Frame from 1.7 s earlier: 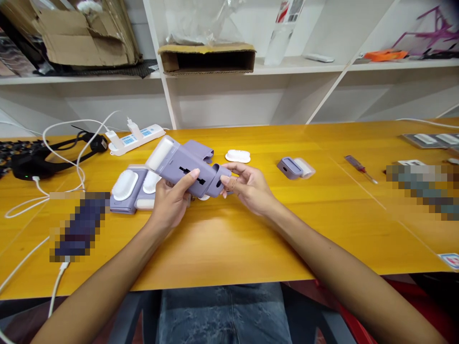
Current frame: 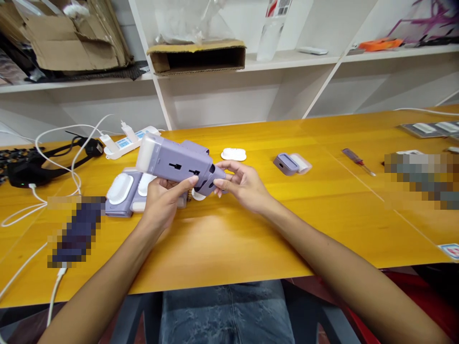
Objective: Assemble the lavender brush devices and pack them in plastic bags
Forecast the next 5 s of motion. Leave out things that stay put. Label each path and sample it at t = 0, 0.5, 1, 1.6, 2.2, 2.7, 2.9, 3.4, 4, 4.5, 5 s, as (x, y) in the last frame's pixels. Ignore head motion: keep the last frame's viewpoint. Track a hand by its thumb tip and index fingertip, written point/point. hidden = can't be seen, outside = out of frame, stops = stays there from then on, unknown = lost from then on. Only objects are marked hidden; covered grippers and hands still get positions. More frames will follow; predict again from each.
lavender brush device body: (175, 161) (174, 164) (176, 163) (180, 165) (199, 171) (206, 191) (206, 192) (202, 182) (188, 173) (190, 173) (198, 179)
lavender end cap: (212, 182) (211, 184) (213, 183) (217, 181) (235, 172) (237, 180) (237, 183) (234, 170) (218, 156) (219, 156) (214, 151)
white oval brush head: (233, 154) (233, 154) (233, 154) (233, 154) (233, 154) (233, 154) (233, 154) (233, 154) (236, 154) (240, 160) (239, 164)
left hand: (200, 177)/(190, 168) (199, 179)/(186, 167) (200, 182)/(187, 171) (203, 182)/(193, 177) (174, 157)/(187, 165) (188, 168)/(194, 182) (186, 169)/(190, 190) (184, 165)/(189, 177) (162, 154)/(181, 164) (171, 160)/(181, 164) (192, 184)/(200, 160)
right hand: (213, 180)/(217, 168) (211, 183)/(215, 171) (212, 181)/(217, 171) (215, 180)/(219, 169) (232, 159)/(234, 164) (228, 167)/(227, 173) (229, 168)/(227, 174) (247, 148)/(226, 161) (234, 167)/(234, 152) (239, 166)/(242, 160) (241, 170)/(237, 155)

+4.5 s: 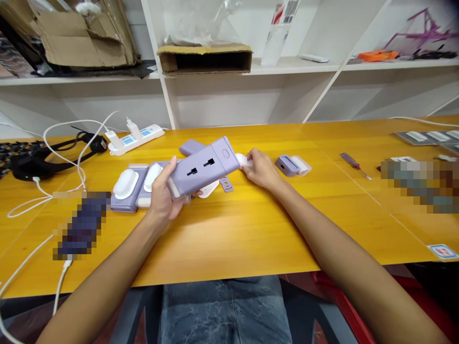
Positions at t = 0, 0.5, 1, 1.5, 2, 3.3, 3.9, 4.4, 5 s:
lavender brush device body: (196, 170) (205, 176) (218, 182) (218, 182) (226, 204) (208, 189) (208, 188) (206, 185) (204, 185)
lavender end cap: (226, 155) (221, 149) (248, 167) (246, 167) (235, 172) (205, 156) stops
white oval brush head: (242, 161) (242, 164) (252, 149) (254, 151) (243, 154) (230, 168) (224, 173) stops
left hand: (179, 156)/(188, 162) (200, 180)/(207, 158) (216, 190)/(209, 175) (217, 188)/(212, 179) (236, 201)/(234, 194) (202, 175)/(215, 176) (209, 178)/(217, 173) (212, 183)/(215, 173) (211, 184)/(213, 177)
right hand: (241, 166)/(245, 160) (244, 170)/(240, 156) (252, 149)/(255, 144) (256, 140)/(252, 144) (244, 150)/(241, 147) (226, 166)/(225, 157) (219, 173)/(221, 169) (221, 174)/(223, 168) (220, 177)/(222, 170)

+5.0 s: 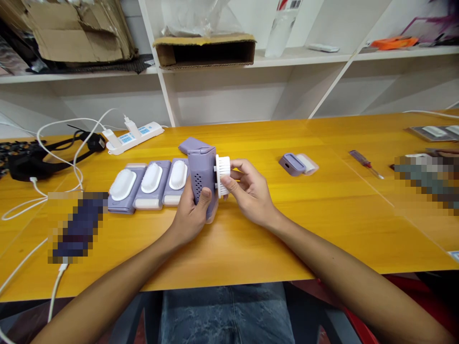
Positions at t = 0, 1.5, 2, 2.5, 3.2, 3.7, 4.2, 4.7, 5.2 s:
right hand: (219, 178)/(222, 171) (215, 184)/(221, 179) (217, 185)/(215, 168) (214, 186)/(216, 174) (213, 188)/(215, 175) (216, 186)/(216, 168) (211, 203)/(215, 164) (209, 201)/(216, 164) (214, 192)/(219, 167)

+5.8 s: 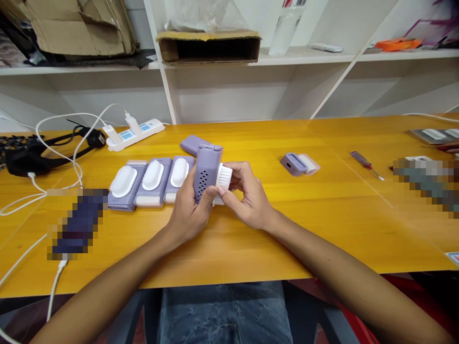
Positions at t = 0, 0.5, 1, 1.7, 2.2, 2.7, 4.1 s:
lavender brush device body: (207, 180) (207, 188) (207, 189) (206, 189) (206, 189) (210, 187) (187, 168)
lavender end cap: (209, 152) (207, 152) (207, 154) (207, 154) (207, 154) (203, 153) (188, 135)
white oval brush head: (223, 181) (217, 184) (216, 185) (216, 185) (215, 185) (224, 179) (189, 157)
left hand: (215, 184)/(214, 171) (207, 172)/(217, 178) (214, 175)/(217, 180) (213, 175)/(218, 177) (212, 175)/(217, 174) (216, 180)/(222, 166) (182, 167)/(201, 148)
right hand: (214, 191)/(220, 173) (227, 177)/(224, 169) (211, 212)/(214, 166) (210, 207)/(217, 177) (212, 203)/(216, 178) (213, 196)/(218, 168) (216, 194)/(202, 189)

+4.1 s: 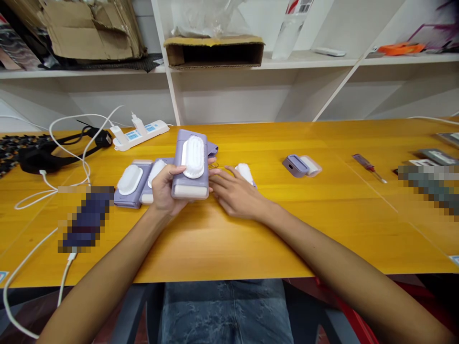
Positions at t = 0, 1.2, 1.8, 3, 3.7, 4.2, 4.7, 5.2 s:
lavender brush device body: (191, 167) (216, 186) (224, 190) (214, 183) stops
lavender end cap: (193, 136) (214, 160) (224, 167) (214, 161) stops
white oval brush head: (193, 157) (223, 181) (225, 179) (215, 175) stops
metal coil springs: (214, 166) (251, 155) (249, 157) (250, 155) stops
lavender device with white brush: (133, 184) (133, 184) (133, 184) (136, 184) (131, 176) (131, 175) (128, 145) (132, 162)
left hand: (187, 166)/(205, 149) (220, 183)/(208, 165) (240, 223)/(240, 181) (146, 165)/(130, 164) (131, 148)/(118, 149) (149, 171)/(120, 162) (136, 157)/(121, 125) unknown
right hand: (218, 194)/(205, 188) (246, 157)/(248, 154) (243, 159)/(245, 156) (245, 160)/(247, 158) stops

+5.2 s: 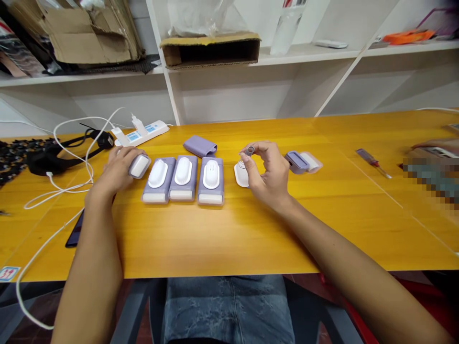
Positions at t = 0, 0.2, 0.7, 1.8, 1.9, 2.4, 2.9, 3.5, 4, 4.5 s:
metal coil springs: (250, 151) (249, 151) (251, 150) (256, 154) (254, 155) (244, 162) (243, 162) (245, 161) (245, 165) (249, 166)
lavender device with white brush: (132, 162) (134, 169) (137, 169) (137, 179) stops
right hand: (245, 157)/(246, 154) (245, 156)/(246, 154) (245, 156)/(247, 153) (252, 142)/(259, 145) (249, 143)/(258, 146) (232, 158)/(248, 154) (237, 154)/(245, 156) (241, 152)/(247, 155) (236, 157)/(248, 158) (242, 161)/(251, 159)

